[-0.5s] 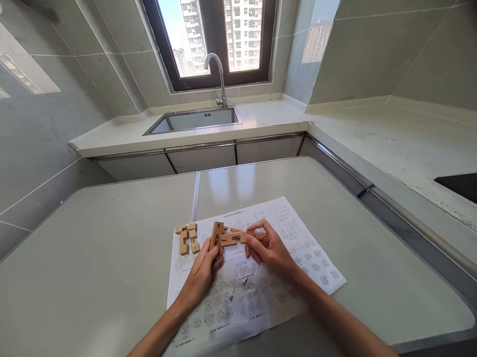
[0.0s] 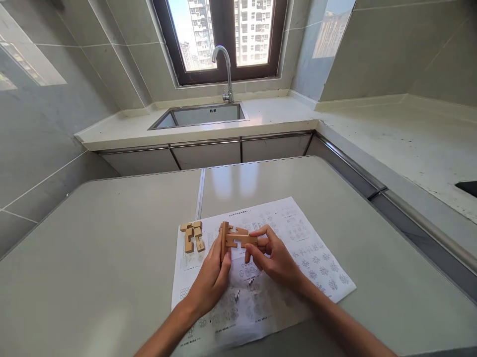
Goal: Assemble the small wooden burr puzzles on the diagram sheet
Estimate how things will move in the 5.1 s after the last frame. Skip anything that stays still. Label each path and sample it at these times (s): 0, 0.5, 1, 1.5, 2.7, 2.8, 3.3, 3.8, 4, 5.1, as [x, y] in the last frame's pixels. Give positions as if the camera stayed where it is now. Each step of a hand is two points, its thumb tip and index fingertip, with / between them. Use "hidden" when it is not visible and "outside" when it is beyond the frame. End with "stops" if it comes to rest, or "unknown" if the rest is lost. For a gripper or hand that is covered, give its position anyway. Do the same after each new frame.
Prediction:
flat wooden slat with oblong slot: [224, 239] [224, 235] [224, 235] [227, 238] [241, 243] [244, 240] [260, 223] [267, 217] [268, 217] [261, 221]
flat notched wooden slat: [241, 240] [237, 246] [237, 248] [237, 251] [236, 236] [239, 233] [256, 216] [263, 210] [264, 209] [252, 214]
flat notched wooden slat: [238, 231] [238, 231] [238, 231] [238, 231] [238, 231] [238, 231] [237, 236] [238, 242] [237, 244] [250, 224]
left hand: [230, 252]/[228, 225] [220, 248]/[225, 223] [219, 250]/[225, 225] [218, 251]/[227, 226] [231, 262]/[239, 247] [233, 261]/[237, 246] [233, 237]/[232, 232] [234, 243]/[230, 244] [232, 241]/[229, 243] [240, 232]/[245, 232]
right hand: [248, 245]/[254, 242] [241, 254]/[244, 259] [242, 255]/[245, 263] [241, 257]/[243, 267] [244, 249]/[238, 253] [247, 243]/[241, 250] [264, 226]/[260, 234] [272, 221]/[267, 228] [273, 219]/[269, 227] [266, 227]/[267, 239]

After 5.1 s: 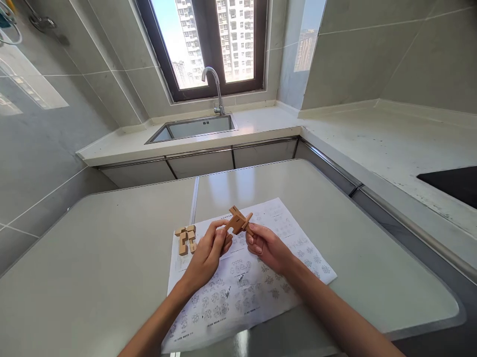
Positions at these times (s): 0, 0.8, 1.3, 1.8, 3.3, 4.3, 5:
flat wooden slat with oblong slot: [247, 221] [246, 221] [242, 236] [231, 240] [275, 210] stops
flat notched wooden slat: [238, 215] [241, 215] [241, 218] [237, 226] [273, 213] stops
flat notched wooden slat: [234, 223] [239, 228] [240, 229] [246, 238] [273, 213] stops
pale notched wooden block: [185, 230] [185, 230] [185, 230] [185, 230] [187, 230] [204, 243] [214, 249]
pale notched wooden block: [183, 244] [183, 244] [183, 244] [183, 244] hidden [197, 262] [206, 276]
pale notched wooden block: [192, 242] [192, 242] [192, 242] [192, 242] [191, 243] [207, 258] [215, 264]
left hand: [224, 230]/[231, 231] [226, 225]/[230, 229] [229, 225]/[233, 231] [233, 231]/[233, 240] [184, 238]/[182, 233] [214, 272]/[205, 238] [204, 262]/[210, 252]
right hand: [250, 225]/[252, 237] [249, 228]/[244, 233] [246, 234]/[241, 240] [239, 248]/[235, 261] [264, 213]/[264, 218] [249, 225]/[253, 229] [235, 244]/[241, 247]

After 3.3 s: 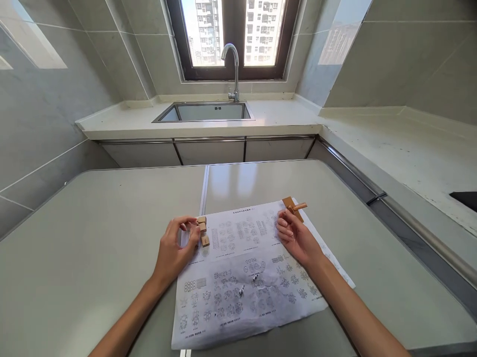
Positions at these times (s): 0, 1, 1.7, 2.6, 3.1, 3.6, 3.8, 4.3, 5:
pale notched wooden block: [200, 220] [216, 235] [229, 243] [229, 241] [228, 239] [218, 242] [219, 236] [221, 222] [230, 218]
pale notched wooden block: hidden [209, 255] [220, 271] [224, 260] stops
pale notched wooden block: [204, 234] [220, 251] [230, 259] [235, 263] [244, 246] [248, 237] [243, 228] [235, 219] [230, 220]
left hand: [198, 228]/[195, 223] [226, 267]/[220, 231] [218, 256]/[224, 245] [219, 253]/[228, 245] [223, 244]/[223, 242] [212, 225]/[219, 236] [217, 221]/[224, 225] [221, 212]/[231, 221] [230, 227]/[237, 214]
right hand: [286, 211]/[284, 216] [271, 222]/[272, 226] [255, 240]/[259, 244] [245, 261]/[235, 253] [248, 249]/[247, 242] [254, 238]/[252, 231] [250, 228]/[247, 224] [244, 216]/[242, 223] [238, 222]/[241, 225]

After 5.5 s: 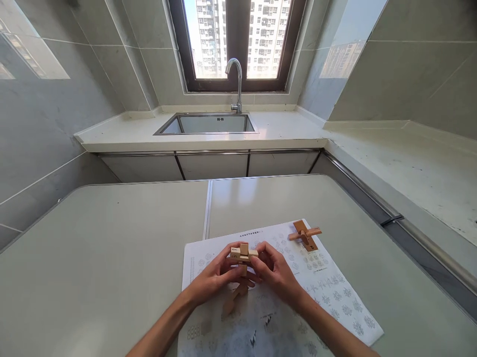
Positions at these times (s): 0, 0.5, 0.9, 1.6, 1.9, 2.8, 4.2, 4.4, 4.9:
pale notched wooden block: [244, 252] [246, 255] [248, 252] [245, 253] [244, 255] [232, 260] hidden [220, 272] [220, 272]
pale notched wooden block: [234, 298] [234, 298] [234, 298] [234, 298] [234, 298] [234, 298] [242, 263] [248, 264] [248, 266]
pale notched wooden block: [243, 255] [245, 258] [246, 256] [245, 259] [245, 261] [251, 249] [252, 257] [248, 267] [248, 266]
left hand: [245, 268]/[251, 248] [249, 271]/[253, 252] [249, 266]/[254, 258] [246, 265]/[250, 262] [246, 266]/[249, 263] [231, 261]/[232, 262] [247, 272]/[255, 269] [254, 279]/[253, 258] [254, 283]/[248, 251]
right hand: [252, 257]/[258, 264] [255, 257]/[260, 264] [255, 261]/[257, 267] [254, 265]/[248, 260] [255, 265]/[249, 259] [257, 259]/[254, 257] [259, 260]/[262, 268] [255, 271]/[260, 277] [256, 265]/[260, 275]

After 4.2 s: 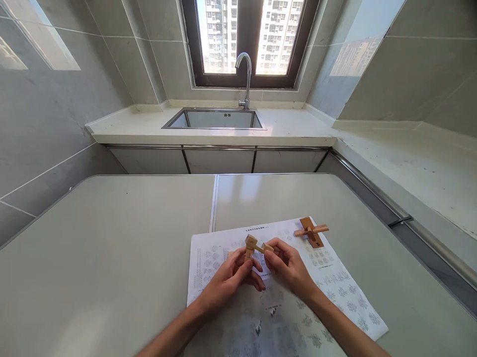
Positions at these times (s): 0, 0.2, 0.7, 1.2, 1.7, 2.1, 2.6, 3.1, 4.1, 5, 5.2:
pale notched wooden block: hidden [233, 256] [233, 256] [233, 256] [233, 256] [233, 256] [233, 256] [233, 256] [256, 259] stops
pale notched wooden block: [249, 253] [254, 254] [255, 256] [263, 265] [266, 284] [258, 269] [258, 267] [234, 243] [248, 252] [254, 265] [253, 267]
pale notched wooden block: [259, 248] [254, 257] [254, 256] [258, 260] [261, 269] [255, 260] [255, 259] [232, 237] [244, 247] [249, 259] [250, 263]
left hand: [255, 261]/[261, 260] [261, 268]/[259, 250] [261, 272]/[254, 242] [256, 265]/[258, 256] [263, 275]/[266, 265] [254, 264]/[257, 254] [267, 287]/[256, 252] [242, 248]/[232, 233] [253, 270]/[245, 241] [252, 272]/[256, 250] [253, 273]/[255, 253]
right hand: [266, 251]/[268, 259] [262, 261]/[266, 268] [262, 256]/[266, 266] [264, 250]/[270, 264] [263, 251]/[256, 254] [260, 261]/[253, 251] [261, 259]/[253, 250] [255, 264]/[247, 248] [262, 248]/[265, 260] [262, 248]/[269, 262] [261, 249]/[268, 263]

